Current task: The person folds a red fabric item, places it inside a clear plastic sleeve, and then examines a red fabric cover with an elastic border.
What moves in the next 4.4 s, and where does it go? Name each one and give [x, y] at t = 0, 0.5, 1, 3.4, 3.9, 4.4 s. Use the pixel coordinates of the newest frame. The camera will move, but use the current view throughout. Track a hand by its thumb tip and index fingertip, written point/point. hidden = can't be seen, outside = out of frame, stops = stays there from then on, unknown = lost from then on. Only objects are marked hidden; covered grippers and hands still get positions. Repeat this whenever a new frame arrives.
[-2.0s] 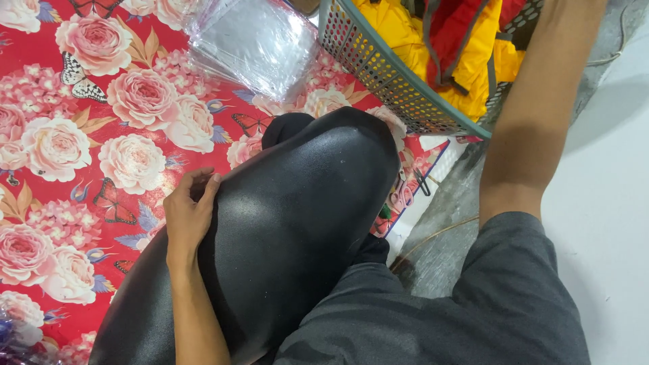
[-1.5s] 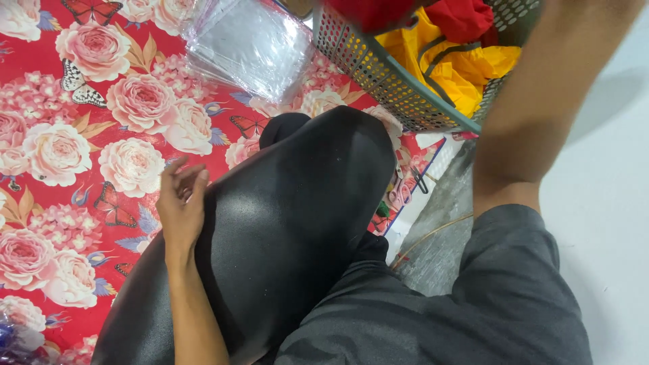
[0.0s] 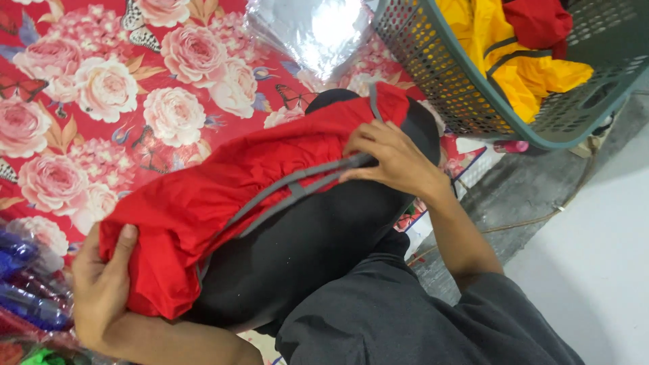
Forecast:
red fabric cover with grey elastic border: [238, 193] [251, 220] [247, 218] [194, 187] [188, 179] [185, 163]
left hand: [127, 229]/[130, 236] [177, 301]/[128, 285] [152, 321]/[152, 324] outside [39, 304]/outside [77, 297]/outside
right hand: [343, 179]/[347, 155] [357, 215]/[347, 199] [358, 142]/[354, 137] unknown

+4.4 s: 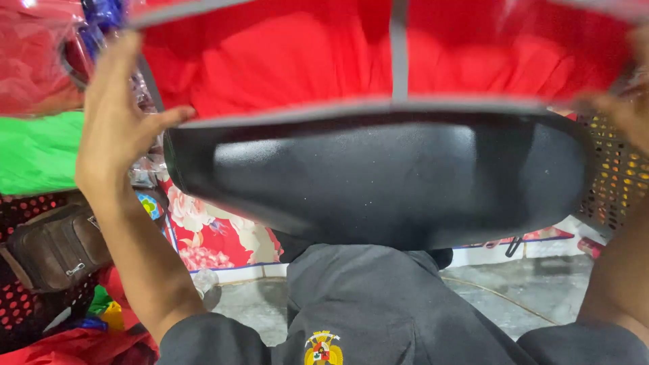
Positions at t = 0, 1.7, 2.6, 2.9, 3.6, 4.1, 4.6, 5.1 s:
red fabric cover with grey elastic border: [355, 56] [368, 140] [382, 135] [375, 134] [383, 133] [390, 132] [372, 132] [368, 134]
left hand: [182, 105]/[129, 32] [341, 212]/[340, 210] [384, 170]/[385, 160] [389, 178]/[386, 161] [376, 152]/[382, 163] [380, 167]/[389, 165] [378, 167]/[379, 169] [350, 169]/[347, 176]
right hand: [567, 114]/[588, 54] [401, 186]/[389, 183] [406, 168]/[405, 154] [402, 171]/[402, 155] [403, 172]/[405, 156] [401, 174]/[405, 165] [409, 163]/[410, 171] [439, 165]/[442, 176]

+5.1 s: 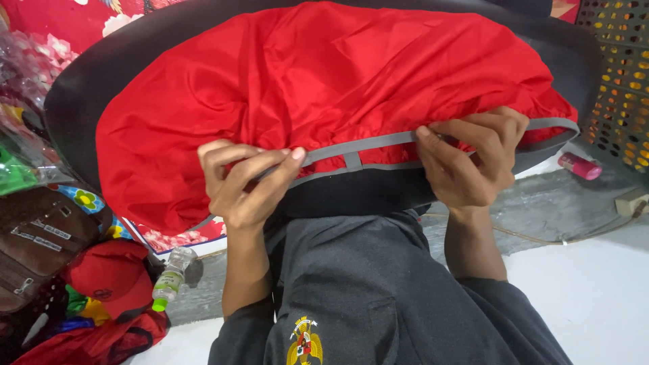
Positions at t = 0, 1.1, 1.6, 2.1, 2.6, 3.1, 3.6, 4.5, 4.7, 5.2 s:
red fabric cover with grey elastic border: [319, 91] [327, 98] [311, 99] [317, 100] [316, 104] [279, 110] [275, 112] [279, 109] [282, 110] [285, 109]
left hand: [302, 144]/[300, 157] [319, 133]/[311, 151] [313, 146]/[322, 153] [395, 152]/[403, 145] [311, 154]/[314, 163] [306, 163]/[309, 158] [300, 140]/[300, 154] [316, 161]/[312, 177] [289, 169]/[292, 182] [352, 162]/[364, 165]
right hand: [419, 122]/[423, 137] [419, 117]/[429, 133] [436, 124]/[434, 129] [422, 140]/[423, 149] [485, 119]/[471, 124] [438, 141]/[438, 132] [441, 116]/[442, 135] [434, 123]/[440, 144] [430, 126]/[424, 146] [418, 142]/[406, 155]

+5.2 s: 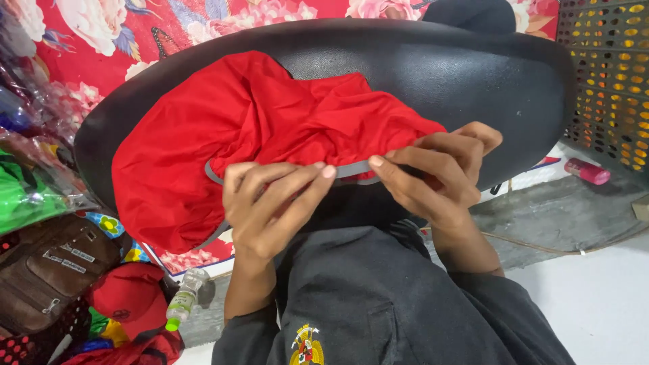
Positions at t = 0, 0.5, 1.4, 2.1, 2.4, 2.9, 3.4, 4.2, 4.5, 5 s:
red fabric cover with grey elastic border: [259, 127] [248, 133] [246, 137] [244, 136] [242, 135] [245, 133] [307, 117] [347, 118] [345, 118] [342, 122]
left hand: [321, 170]/[330, 171] [266, 182]/[263, 196] [247, 171]/[264, 192] [277, 196]/[278, 188] [252, 188]/[260, 198] [326, 187]/[342, 173] [278, 210]/[260, 217] [264, 174]/[267, 183] [287, 179]/[289, 175] [266, 156]/[275, 175]
right hand: [382, 150]/[372, 162] [396, 143]/[387, 151] [392, 147]/[386, 167] [383, 148]/[378, 146] [386, 148]/[391, 159] [370, 169]/[361, 175] [418, 155]/[413, 161] [418, 123]/[405, 132] [389, 144]/[392, 142] [405, 127]/[402, 150]

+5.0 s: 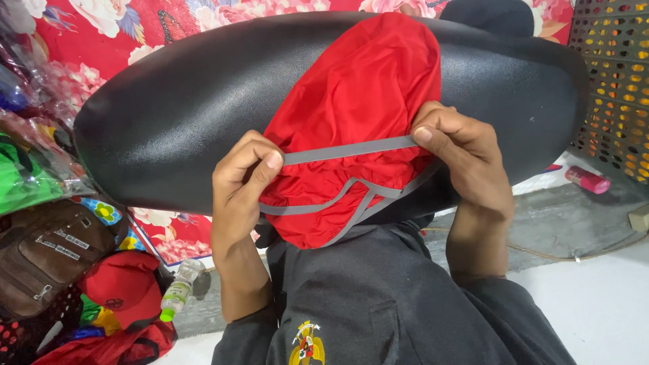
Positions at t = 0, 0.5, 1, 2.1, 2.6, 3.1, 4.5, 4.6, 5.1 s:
red fabric cover with grey elastic border: [355, 122] [356, 121] [344, 120] [337, 104] [348, 101] [347, 101] [315, 118] [315, 115] [320, 112]
left hand: [276, 153]/[284, 173] [302, 173]/[303, 167] [308, 168]/[295, 159] [264, 179]/[253, 201] [284, 153]/[288, 173] [288, 157]/[283, 169] [353, 153]/[345, 142] [354, 150]/[343, 144] [323, 137]/[326, 131]
right hand: [418, 129]/[414, 152] [410, 140]/[402, 145] [414, 149]/[410, 165] [469, 136]/[454, 142] [482, 103]/[468, 123] [479, 101]/[470, 123] [386, 134]/[381, 148] stops

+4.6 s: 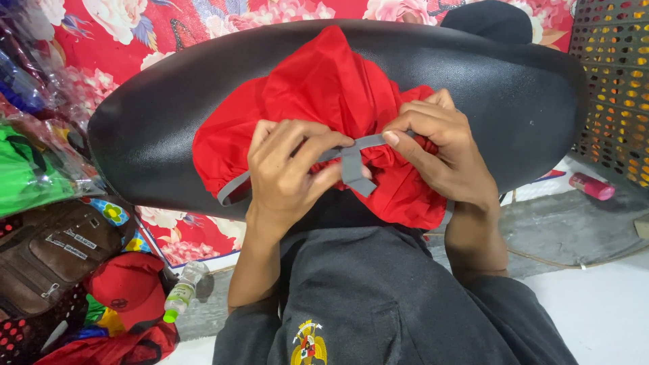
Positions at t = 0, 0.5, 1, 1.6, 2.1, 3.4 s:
left hand: [356, 148]/[346, 142] [327, 135]/[329, 129] [323, 135]/[324, 126] [334, 162]/[340, 163] [364, 167]/[365, 173] [275, 180]/[271, 196]
right hand: [386, 135]/[381, 146] [387, 138]/[382, 147] [390, 139]/[385, 148] [382, 145]/[378, 141] [408, 146]/[399, 162] [486, 127]/[477, 142]

